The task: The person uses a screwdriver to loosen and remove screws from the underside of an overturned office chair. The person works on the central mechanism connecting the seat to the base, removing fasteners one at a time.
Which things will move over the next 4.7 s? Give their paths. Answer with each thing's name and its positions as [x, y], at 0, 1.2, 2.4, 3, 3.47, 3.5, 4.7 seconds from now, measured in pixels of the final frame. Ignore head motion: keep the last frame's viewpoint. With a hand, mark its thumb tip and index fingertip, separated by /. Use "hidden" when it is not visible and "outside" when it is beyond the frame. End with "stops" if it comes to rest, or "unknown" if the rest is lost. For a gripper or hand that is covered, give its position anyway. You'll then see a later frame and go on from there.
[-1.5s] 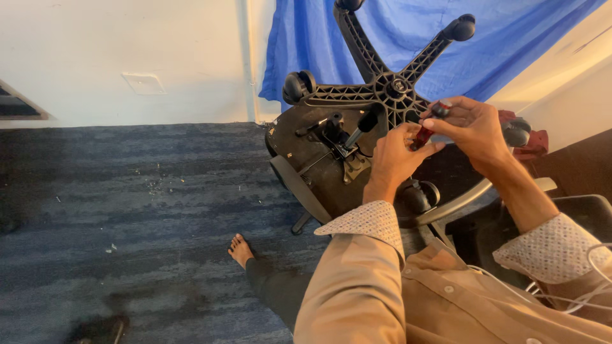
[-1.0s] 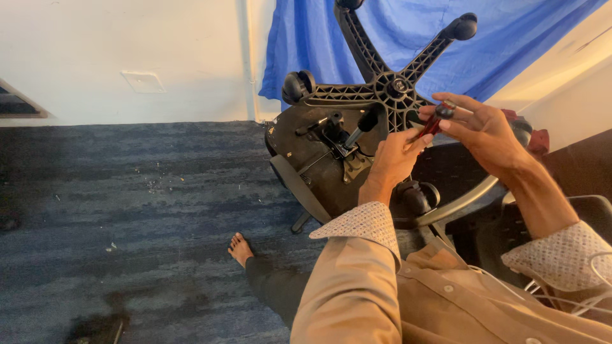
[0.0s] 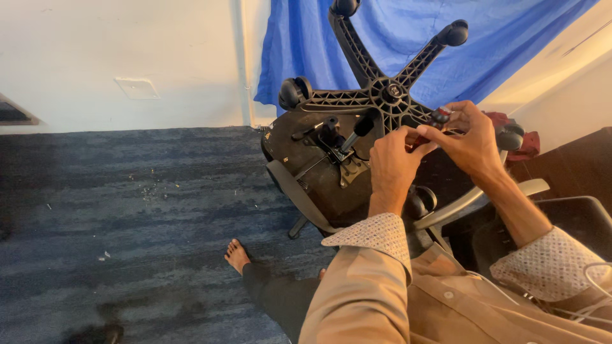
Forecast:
left hand: [437, 141]/[419, 136] [434, 143]/[420, 135] [426, 139]/[419, 132] [423, 140]/[417, 132] [430, 141]/[419, 135] [430, 141]/[420, 134] [427, 138]/[420, 132]
right hand: [426, 129]/[443, 111] [423, 124]/[433, 112] [436, 122]/[428, 106] [436, 128]/[428, 106] [426, 122]/[427, 110] [430, 121]/[425, 108] [431, 117]/[425, 105]

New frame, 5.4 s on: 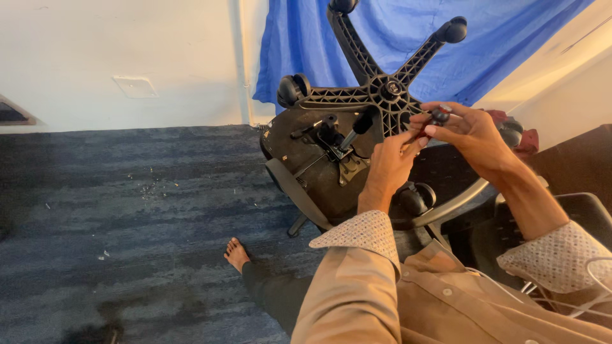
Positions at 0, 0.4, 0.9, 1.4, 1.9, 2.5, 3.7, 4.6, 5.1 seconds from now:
right hand: [432, 129]/[424, 110] [427, 122]/[422, 107] [421, 125]/[430, 109] [419, 120]/[436, 109] [421, 125]/[432, 111] [424, 119]/[436, 103] [417, 119]/[428, 116] [434, 119]/[424, 104] [421, 115]/[419, 107]

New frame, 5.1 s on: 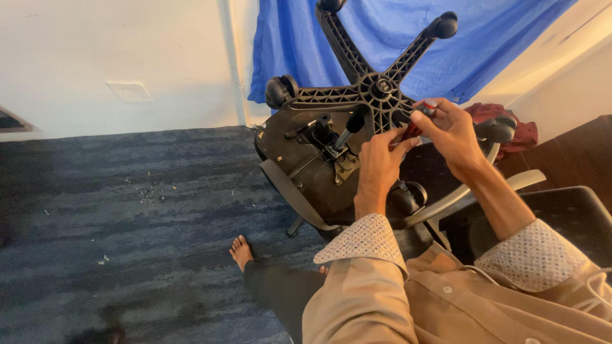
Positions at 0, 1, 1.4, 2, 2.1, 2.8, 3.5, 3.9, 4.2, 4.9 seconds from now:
left hand: [418, 138]/[408, 129] [421, 142]/[404, 131] [412, 137]/[408, 131] [415, 138]/[410, 131] [413, 135]/[409, 128] [410, 121]/[417, 130] [371, 139]/[378, 136] [353, 119]/[385, 130] [349, 140]/[370, 143] [375, 138]/[374, 131]
right hand: [415, 113]/[413, 104] [414, 119]/[420, 106] [423, 120]/[416, 101] [421, 111]/[415, 98] [422, 119]/[415, 101] [430, 93]/[410, 89] [427, 101]/[414, 96] [417, 115]/[429, 107] [438, 93]/[422, 100] [438, 106]/[423, 92]

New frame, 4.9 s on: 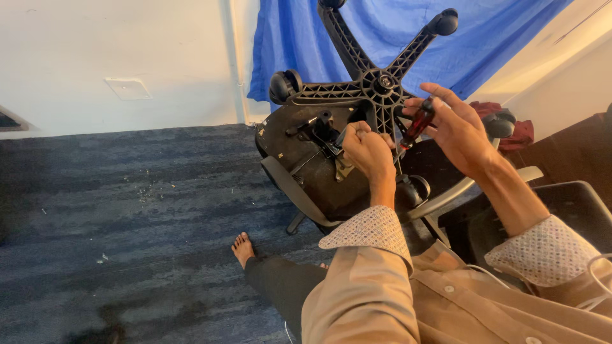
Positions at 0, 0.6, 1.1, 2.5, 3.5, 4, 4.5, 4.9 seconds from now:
left hand: [375, 136]/[374, 129] [385, 138]/[383, 129] [386, 140]/[389, 133] [422, 130]/[415, 122] [423, 131]/[414, 125] [423, 133]/[412, 125] [428, 130]/[413, 126] [433, 138]/[410, 127]
right hand: [438, 102]/[423, 89] [428, 112]/[419, 90] [411, 106]/[410, 99] [429, 115]/[420, 92] [435, 111]/[430, 92] [424, 110]/[422, 91] [417, 113]/[426, 102] [421, 117]/[432, 99]

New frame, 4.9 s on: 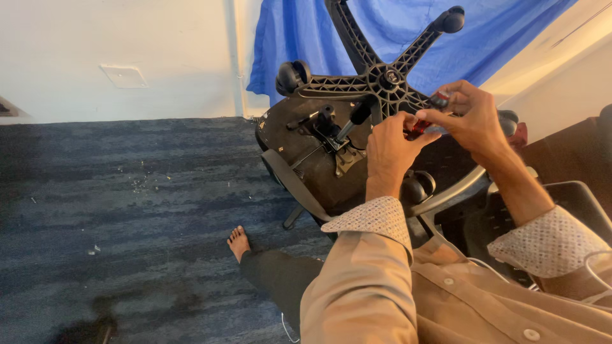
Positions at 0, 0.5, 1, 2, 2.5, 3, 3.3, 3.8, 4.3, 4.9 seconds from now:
red and black screwdriver: [420, 125] [421, 115] [419, 116] [479, 119] [455, 143] [448, 139] [448, 135] [464, 154] [432, 175] [428, 181]
left hand: [435, 134]/[412, 124] [427, 127]/[414, 118] [421, 126]/[415, 118] [419, 192]/[408, 167] [419, 188]/[405, 165] [446, 147]/[437, 135] [448, 149]/[439, 131] [460, 162]/[455, 148] [435, 174]/[428, 182] [421, 163]/[423, 166]
right hand: [423, 113]/[434, 96] [433, 111]/[435, 88] [433, 108]/[429, 87] [508, 99]/[516, 72] [466, 136]/[481, 112] [464, 127]/[461, 103] [465, 135]/[472, 104] [466, 162]/[466, 145] [448, 180]/[441, 177] [431, 197]/[437, 192]

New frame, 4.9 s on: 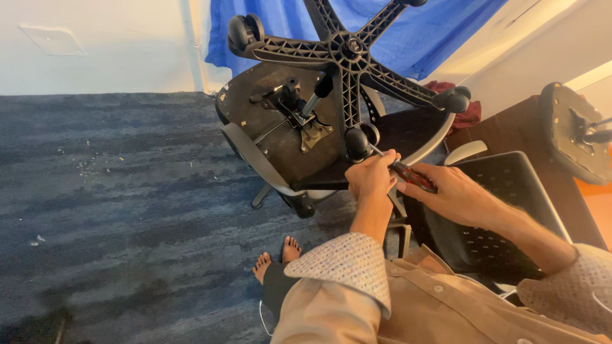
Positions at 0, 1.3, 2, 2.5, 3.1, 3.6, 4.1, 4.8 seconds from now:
red and black screwdriver: [400, 169] [390, 150] [379, 137] [381, 132] [377, 131] [371, 132] [364, 122] [365, 122]
left hand: [393, 151]/[395, 153] [382, 137]/[383, 135] [372, 118]/[377, 123] [369, 111]/[373, 119] [371, 114]/[360, 126] [361, 112]/[360, 121] [354, 105]/[364, 107] [353, 105]/[364, 111]
right hand: [403, 187]/[409, 180] [402, 146]/[387, 166] [392, 142]/[388, 160] [390, 133]/[388, 151] [380, 146]/[384, 139] [383, 131]/[375, 153] [380, 125]/[376, 148] [376, 130]/[377, 147]

